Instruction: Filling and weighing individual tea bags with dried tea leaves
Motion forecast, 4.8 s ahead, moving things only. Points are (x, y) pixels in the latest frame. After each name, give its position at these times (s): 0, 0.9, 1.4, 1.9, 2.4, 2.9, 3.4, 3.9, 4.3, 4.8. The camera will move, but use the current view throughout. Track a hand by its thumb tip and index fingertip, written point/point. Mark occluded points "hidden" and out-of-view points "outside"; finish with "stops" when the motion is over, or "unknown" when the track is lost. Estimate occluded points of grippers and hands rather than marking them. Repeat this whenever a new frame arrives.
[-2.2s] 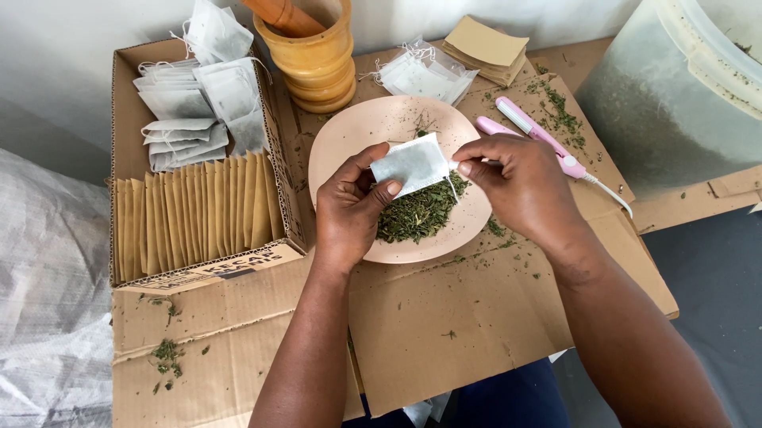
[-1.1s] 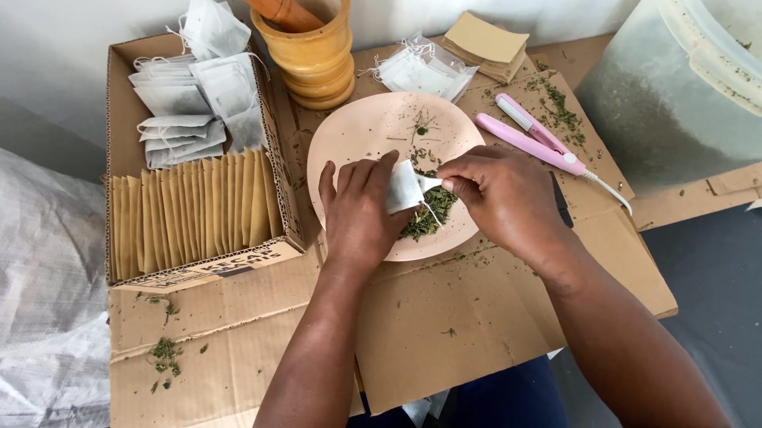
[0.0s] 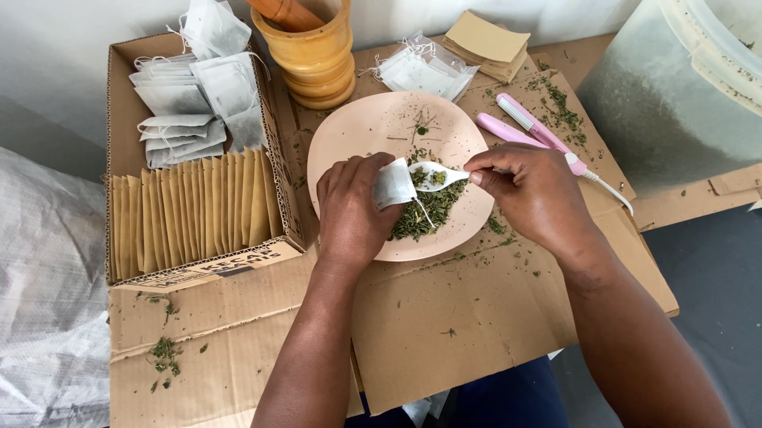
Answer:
white drawstring tea bag: (394, 183) (366, 165) (375, 174) (381, 177) (403, 170) (417, 171) (411, 176) (409, 193) (410, 185) (413, 187)
white plastic spoon: (460, 176) (456, 172) (449, 187) (452, 193) stops
left hand: (395, 205)/(388, 161) (398, 174)/(367, 143) (411, 180)/(373, 143) (414, 178)/(373, 142) (437, 196)/(382, 132) (427, 187)/(412, 160) (407, 176)/(410, 169) (390, 171)/(399, 175) (414, 180)/(411, 179) (392, 171)/(401, 172)
right hand: (474, 174)/(465, 167) (468, 173)/(462, 169) (458, 193)/(457, 182) (423, 183)/(417, 155) (425, 164)/(422, 159) (440, 149)/(427, 148) (432, 153)/(416, 155) (422, 177)/(413, 176) stops

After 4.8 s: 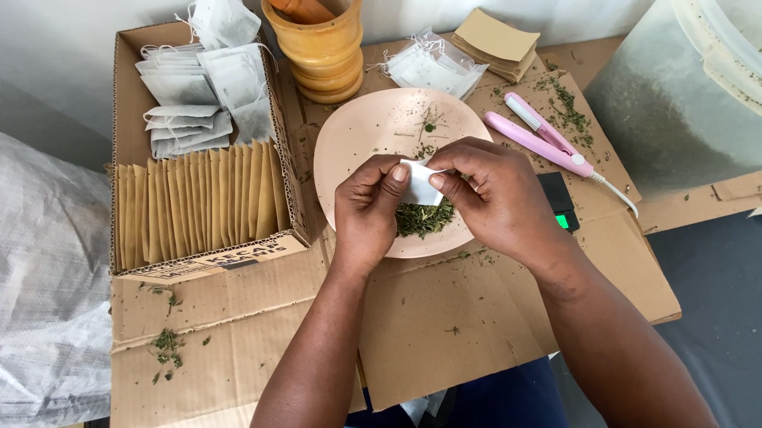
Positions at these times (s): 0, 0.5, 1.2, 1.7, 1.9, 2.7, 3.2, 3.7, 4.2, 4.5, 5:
white drawstring tea bag: (420, 183) (425, 181) (424, 188) (422, 182) (432, 181) (455, 177) (557, 180) (552, 186) stops
left hand: (400, 167)/(409, 168) (407, 169)/(413, 163) (413, 170)/(419, 164) (400, 163)/(405, 160) (435, 178)/(429, 165) (446, 183)/(436, 162) (418, 175)/(412, 154) (407, 169)/(400, 147) (393, 165)/(388, 148) stops
right hand: (433, 172)/(424, 168) (425, 185)/(417, 175) (428, 198)/(421, 192) (441, 182)/(443, 145) (448, 169)/(448, 138) (462, 187)/(467, 162) (572, 182)/(585, 143) (592, 175)/(601, 154) (598, 179)/(601, 161) (604, 177)/(604, 162) (605, 177)/(603, 162)

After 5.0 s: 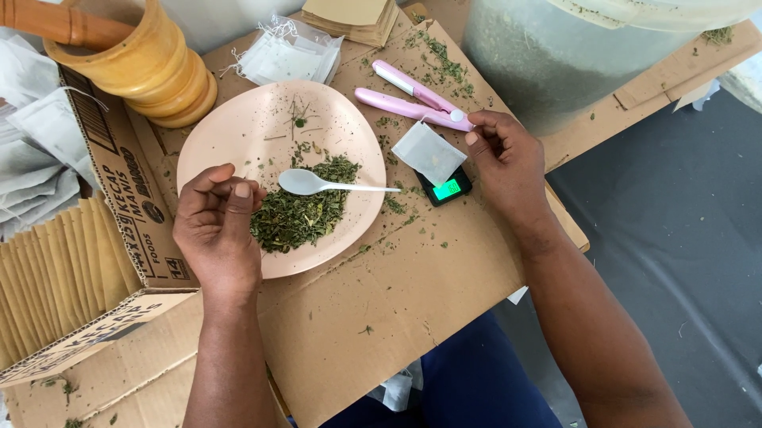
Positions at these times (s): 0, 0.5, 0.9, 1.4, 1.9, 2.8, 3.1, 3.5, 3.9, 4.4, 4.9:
white drawstring tea bag: (429, 155) (429, 155) (429, 155) (429, 155) (429, 155) (433, 146) (441, 122) (286, 139) (214, 184) (212, 186) (246, 195)
white plastic spoon: (338, 187) (338, 187) (338, 187) (338, 187) (338, 187) (338, 187) (338, 187) (338, 187) (338, 187) (323, 189) (288, 135)
left hand: (243, 183)/(229, 169) (243, 184)/(231, 170) (244, 185)/(233, 170) (244, 185)/(234, 171) (246, 184)/(234, 171) (245, 185)/(232, 171) (250, 186)/(233, 168) (275, 196)/(242, 159) (198, 181)/(196, 176) (189, 183)/(193, 182) (220, 192)/(226, 199)
right hand: (476, 131)/(470, 115) (467, 137)/(463, 124) (467, 138)/(461, 128) (466, 140)/(457, 130) (464, 141)/(455, 131) (466, 138)/(457, 124) (475, 119)/(465, 116) (327, 140)/(320, 135) (254, 187)/(244, 180) (335, 191)/(334, 182) (301, 136)/(305, 120)

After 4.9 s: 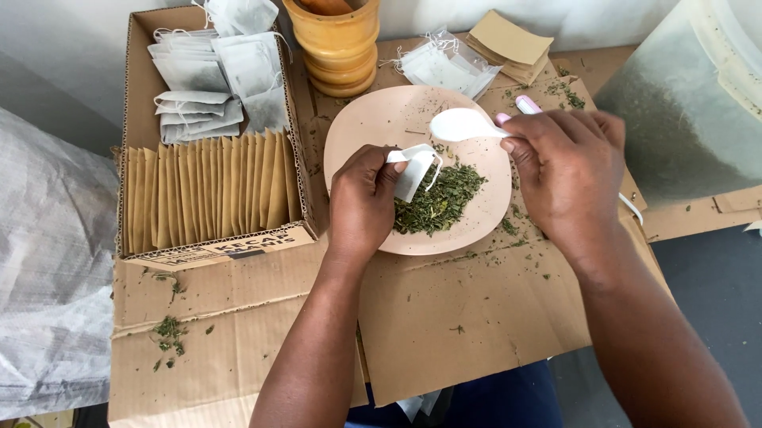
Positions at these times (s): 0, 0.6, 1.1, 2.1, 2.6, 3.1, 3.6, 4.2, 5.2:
white drawstring tea bag: (412, 171) (420, 175) (429, 155) (438, 154) (435, 160) (434, 158) (431, 156) (423, 177) (410, 168)
white plastic spoon: (495, 132) (467, 149) (490, 137) (485, 150) (478, 161) (484, 157) (486, 155) (459, 177) (491, 165)
left hand: (397, 161)/(397, 169) (414, 164)/(405, 183) (419, 180)/(408, 138) (408, 166)/(409, 144) (409, 168)/(411, 142) (407, 166)/(408, 140) (402, 163)/(405, 139) (418, 204)/(410, 138) (404, 191)/(398, 138)
right hand: (499, 137)/(505, 125) (467, 126)/(469, 136) (522, 129)/(495, 128) (495, 148)/(491, 139) (487, 164)/(478, 156) (491, 158)/(483, 147) (498, 157)/(489, 147) (465, 174)/(457, 167) (505, 164)/(498, 157)

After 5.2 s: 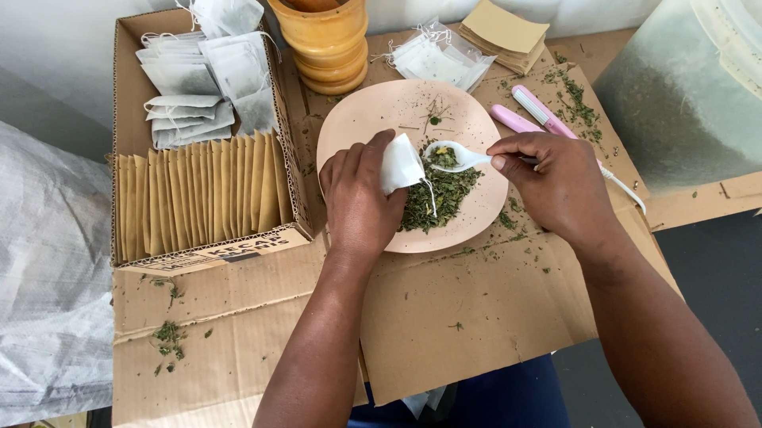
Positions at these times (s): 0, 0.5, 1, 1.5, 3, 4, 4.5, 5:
white drawstring tea bag: (401, 164) (368, 152) (396, 163) (399, 164) (428, 162) (426, 164) (444, 165) (485, 170)
white plastic spoon: (482, 158) (458, 167) (542, 175) stops
left hand: (397, 188)/(387, 134) (407, 156)/(367, 120) (429, 169)/(385, 125) (429, 172)/(387, 129) (449, 181)/(436, 155) (437, 176)/(431, 156) (438, 173)/(440, 162) (450, 189)/(447, 175)
right hand: (497, 157)/(489, 150) (468, 169)/(463, 163) (440, 170)/(424, 143) (440, 153)/(436, 127) (452, 152)/(452, 126) (450, 149)/(439, 128) (465, 154)/(460, 131) (505, 146)/(495, 132)

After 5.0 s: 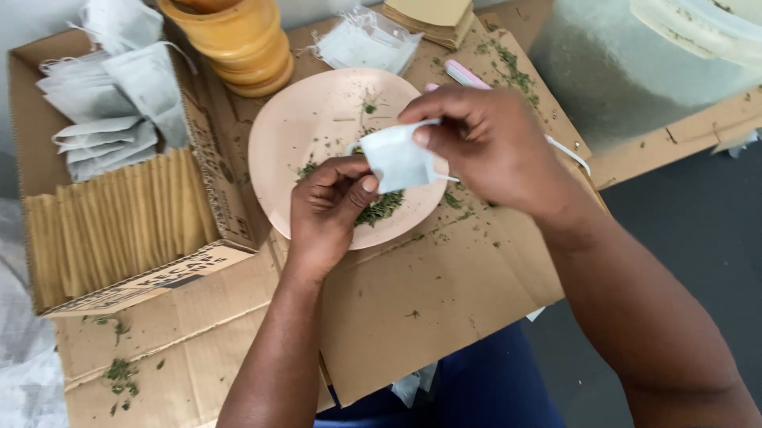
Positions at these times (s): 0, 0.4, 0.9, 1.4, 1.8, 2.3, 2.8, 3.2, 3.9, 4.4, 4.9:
white drawstring tea bag: (399, 158) (488, 148) (415, 195) (390, 178) (388, 178) (384, 176) (381, 174) (380, 176) (381, 175) (394, 172) (482, 150)
left hand: (375, 182)/(370, 168) (366, 175)/(364, 159) (398, 191)/(392, 178) (374, 176)/(368, 171) (371, 174)/(365, 170) (368, 173)/(363, 170) (365, 173)/(360, 169) (365, 172)/(359, 167) (364, 171)/(360, 166) (378, 169)/(376, 163) (463, 140)/(464, 138)
right hand: (415, 130)/(401, 118) (509, 117)/(495, 103) (443, 175)/(422, 151) (547, 163)/(509, 153) (530, 163)/(499, 160) (529, 160)/(498, 160) (538, 163)/(500, 159) (530, 174)/(525, 148) (526, 179)/(520, 146) (550, 155)/(545, 137) (530, 156)/(530, 122)

